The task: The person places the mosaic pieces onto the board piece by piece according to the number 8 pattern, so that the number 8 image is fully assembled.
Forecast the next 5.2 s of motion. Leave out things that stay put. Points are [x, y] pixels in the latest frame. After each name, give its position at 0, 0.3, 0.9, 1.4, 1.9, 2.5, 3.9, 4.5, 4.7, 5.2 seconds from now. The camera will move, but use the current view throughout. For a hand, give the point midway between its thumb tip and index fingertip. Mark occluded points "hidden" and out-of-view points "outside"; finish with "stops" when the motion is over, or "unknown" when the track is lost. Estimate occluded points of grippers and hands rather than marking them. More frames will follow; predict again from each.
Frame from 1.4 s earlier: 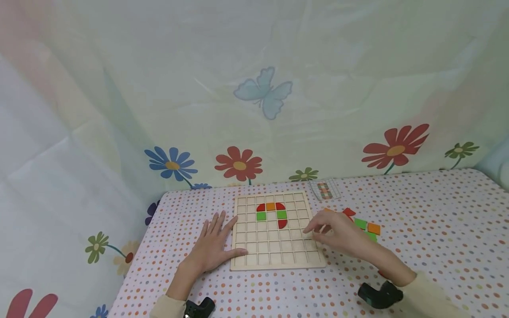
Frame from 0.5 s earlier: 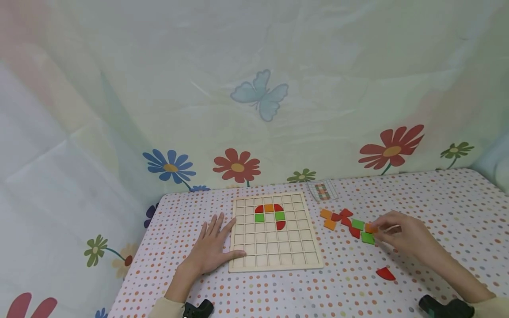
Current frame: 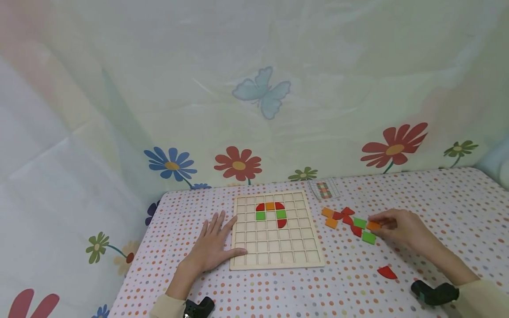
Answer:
orange square tile: [374, 226] [375, 226] [342, 210] [281, 218] [272, 224] stops
right hand: [384, 225] [388, 226] [348, 213] [289, 217] [280, 222] [280, 222] [339, 246] [393, 271] [394, 270] [389, 269]

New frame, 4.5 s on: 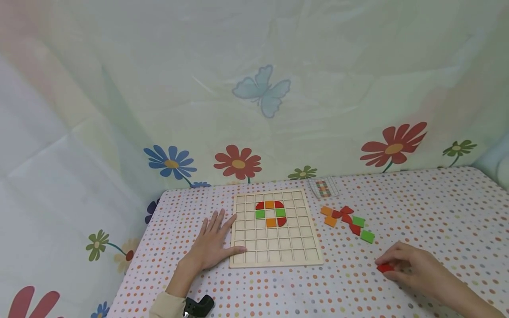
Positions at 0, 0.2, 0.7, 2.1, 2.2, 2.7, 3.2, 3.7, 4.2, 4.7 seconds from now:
red quarter-circle tile: [386, 268] [385, 267] [382, 265] [260, 222] stops
right hand: [391, 269] [392, 268] [387, 267] [267, 221] [267, 221] [268, 221] [271, 222] [265, 225] [268, 225] [299, 220]

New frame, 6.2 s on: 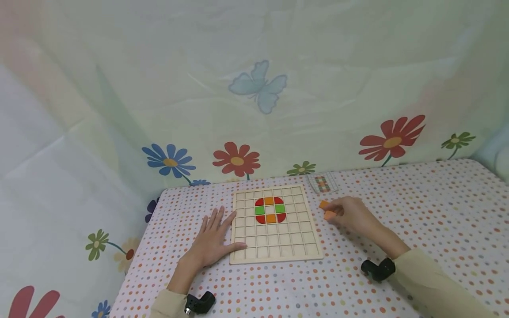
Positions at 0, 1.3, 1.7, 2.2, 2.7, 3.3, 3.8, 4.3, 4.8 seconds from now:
orange square tile: [329, 215] [271, 228] stops
red quarter-circle tile: [346, 204] [346, 204] [346, 204] [346, 204] [346, 204] [345, 203] [346, 203] [348, 200] [323, 205]
right hand: [338, 216] [278, 226] [279, 227] [280, 228] [302, 221] [353, 205] [356, 205] [357, 205] [329, 207]

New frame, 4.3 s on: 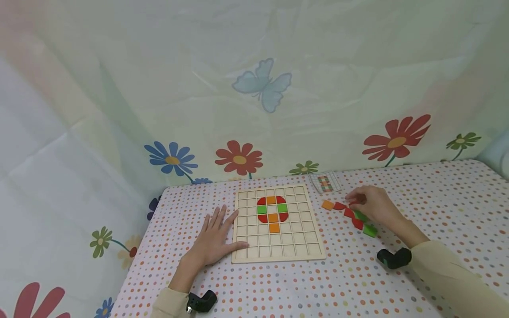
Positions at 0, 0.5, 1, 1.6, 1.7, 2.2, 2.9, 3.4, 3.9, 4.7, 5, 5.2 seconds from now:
red quarter-circle tile: [351, 201] [326, 204] [298, 225] [292, 225] [292, 225] [286, 226] stops
red quarter-circle tile: [340, 206] [340, 206] [340, 206] [340, 206] [340, 206] [340, 206] [340, 206] [340, 206] [339, 205] [338, 204] [337, 206] [325, 205]
right hand: [360, 205] [332, 207] [305, 223] [300, 228] [299, 229] [294, 224] [292, 226] [295, 227] [332, 212] [346, 208] [345, 210] [332, 208]

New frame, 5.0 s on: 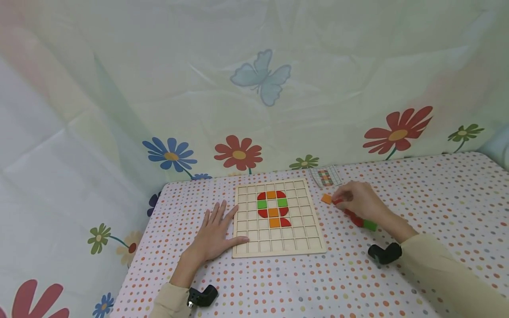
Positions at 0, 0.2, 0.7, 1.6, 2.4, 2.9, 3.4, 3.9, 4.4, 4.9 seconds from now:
red quarter-circle tile: [337, 201] [326, 200] [285, 209] [264, 224] stops
green square tile: [361, 209] [361, 209] [361, 209] [361, 209] [361, 209] [361, 209] [362, 209] [362, 208] [362, 207] [327, 211]
right hand: [345, 204] [332, 203] [292, 213] [273, 222] [272, 224] [275, 218] [347, 202] [371, 208] [372, 208] [336, 214]

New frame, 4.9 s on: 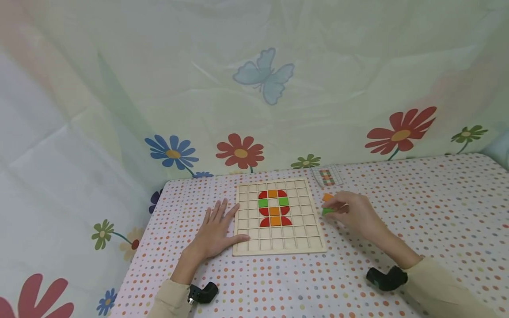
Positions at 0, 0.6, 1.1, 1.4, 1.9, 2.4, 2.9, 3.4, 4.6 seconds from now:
green square tile: [328, 210] [287, 230] [287, 232] [287, 232] [288, 231] [288, 231] [288, 231] [288, 231] hidden
green square tile: [371, 224] [371, 224] [371, 224] [371, 224] [371, 224] [371, 224] [371, 222] [362, 215] [264, 233]
right hand: [337, 214] [295, 230] [295, 232] [295, 232] [300, 231] [370, 224] [379, 221] [370, 217] [273, 232]

